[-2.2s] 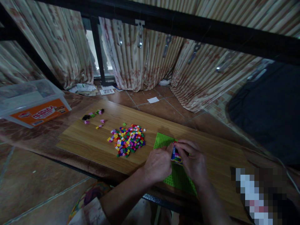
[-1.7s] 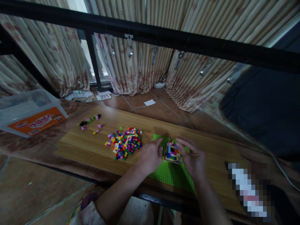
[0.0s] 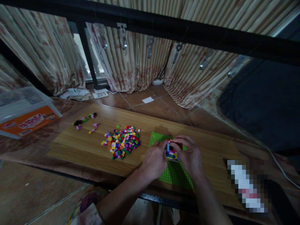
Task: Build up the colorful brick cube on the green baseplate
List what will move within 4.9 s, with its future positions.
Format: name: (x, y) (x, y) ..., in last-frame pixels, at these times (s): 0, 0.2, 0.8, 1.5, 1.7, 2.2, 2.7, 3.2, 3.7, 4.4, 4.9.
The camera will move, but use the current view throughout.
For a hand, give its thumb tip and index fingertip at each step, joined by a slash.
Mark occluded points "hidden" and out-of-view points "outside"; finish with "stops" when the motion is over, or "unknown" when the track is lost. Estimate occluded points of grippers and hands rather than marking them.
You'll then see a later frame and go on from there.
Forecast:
small red brick: hidden hidden hidden hidden hidden (132, 131) (168, 144) (190, 141) (175, 143) (172, 143) (171, 144)
left hand: (165, 150)/(171, 142) (165, 150)/(171, 142) (164, 153)/(170, 142) (135, 141)/(138, 140) (132, 142)/(135, 141) (135, 138)/(137, 139) (168, 145)/(168, 147) (165, 142)/(165, 140) (166, 148)/(169, 140) (167, 148)/(173, 143) (147, 133)/(150, 126)
right hand: (172, 143)/(171, 143) (173, 144)/(171, 144) (173, 147)/(170, 143) (178, 147)/(177, 143) (177, 147)/(176, 143) (177, 147)/(176, 143) (169, 148)/(167, 142) (190, 143)/(186, 141) (176, 144)/(173, 143) (174, 143)/(173, 143) (185, 142)/(185, 139)

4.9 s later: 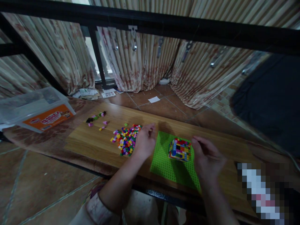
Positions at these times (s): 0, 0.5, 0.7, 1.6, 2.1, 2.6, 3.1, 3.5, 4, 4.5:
small yellow-orange brick: hidden hidden (143, 139) (178, 135) (191, 144) (185, 144) (185, 144) (185, 144) hidden hidden
left hand: (155, 131)/(158, 125) (139, 121)/(138, 118) (138, 124)/(139, 120) (151, 131)/(153, 129) (171, 147)/(173, 139) (174, 148)/(176, 141) (173, 149)/(178, 141) (173, 149)/(178, 142) (140, 120)/(141, 118) (134, 121)/(134, 118)
right hand: (194, 141)/(193, 139) (153, 145)/(146, 138) (147, 143)/(141, 139) (180, 134)/(179, 133) (192, 145)/(187, 144) (188, 144)/(185, 144) (186, 143)/(184, 144) (186, 143)/(184, 143) (161, 149)/(156, 149) (149, 146)/(148, 146)

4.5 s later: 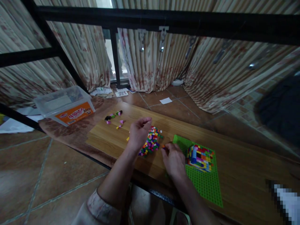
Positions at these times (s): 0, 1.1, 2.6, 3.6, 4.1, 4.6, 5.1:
small orange brick: (163, 146) (188, 147) (189, 148) (193, 149) (195, 148) (209, 155) (214, 156)
small dark purple brick: (165, 148) (197, 146) (211, 154) (210, 153) hidden hidden hidden
left hand: (153, 122)/(153, 119) (194, 147)/(188, 150) (193, 146)/(191, 151) (198, 152)/(198, 156) (201, 149)/(198, 155) (209, 152)/(206, 161) (200, 146)/(199, 140)
right hand: (165, 148)/(164, 148) (201, 149)/(197, 147) (214, 154)/(211, 155) (214, 155)/(209, 156) (222, 156)/(218, 152) (219, 160)/(213, 158) (217, 157)/(214, 156)

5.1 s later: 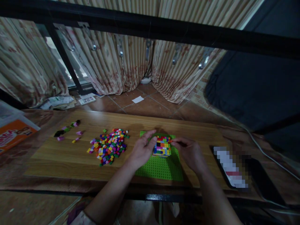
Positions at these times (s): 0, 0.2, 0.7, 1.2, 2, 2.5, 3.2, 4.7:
small green brick: hidden hidden hidden hidden hidden (117, 155) (140, 141) (153, 142)
left hand: (156, 138)/(157, 132) (160, 133)/(163, 129) (162, 133)/(166, 131) (161, 136)/(166, 131) (95, 123)/(97, 121) (95, 124)/(98, 125) (138, 141)/(140, 146) (154, 146)/(157, 146)
right hand: (172, 142)/(171, 143) (170, 142)/(170, 142) (169, 141)/(169, 137) (168, 142)/(168, 138) (123, 160)/(118, 161) (118, 156)/(116, 157) (141, 144)/(141, 140) (157, 141)/(156, 141)

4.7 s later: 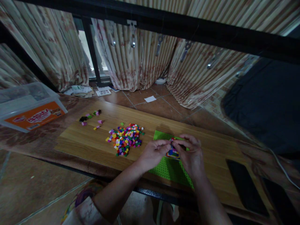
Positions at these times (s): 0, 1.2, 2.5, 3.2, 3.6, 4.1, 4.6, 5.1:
left hand: (174, 146)/(175, 147) (173, 151)/(177, 155) (174, 147)/(173, 153) (172, 149)/(175, 142) (174, 152)/(174, 142) (173, 152)/(174, 142) (147, 132)/(149, 126) (100, 115)/(101, 113)
right hand: (174, 143)/(173, 142) (175, 145)/(172, 143) (173, 149)/(169, 148) (177, 145)/(175, 143) (177, 145)/(174, 144) (177, 146)/(174, 145) (164, 149)/(161, 145) (119, 157)/(120, 152)

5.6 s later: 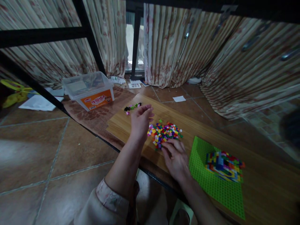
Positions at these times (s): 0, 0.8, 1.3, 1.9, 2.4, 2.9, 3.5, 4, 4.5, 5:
small lilac brick: (163, 144) (187, 138) (201, 142) (211, 150) (222, 159) (225, 160) (227, 164) (223, 157) (236, 162) (243, 164)
left hand: (153, 110)/(152, 107) (189, 136)/(187, 140) (209, 143)/(204, 146) (213, 150)/(212, 152) (224, 159)/(225, 161) (225, 162)/(228, 164) (227, 166)/(230, 170) (224, 158)/(224, 160) (239, 167)/(236, 164) (219, 155)/(217, 148)
right hand: (165, 149)/(161, 144) (186, 142)/(186, 139) (204, 145)/(202, 141) (254, 161)/(246, 159) (234, 160)/(229, 159) (235, 160)/(228, 158) (234, 164)/(225, 159) (247, 166)/(238, 160) (239, 167)/(235, 163) (248, 166)/(241, 164)

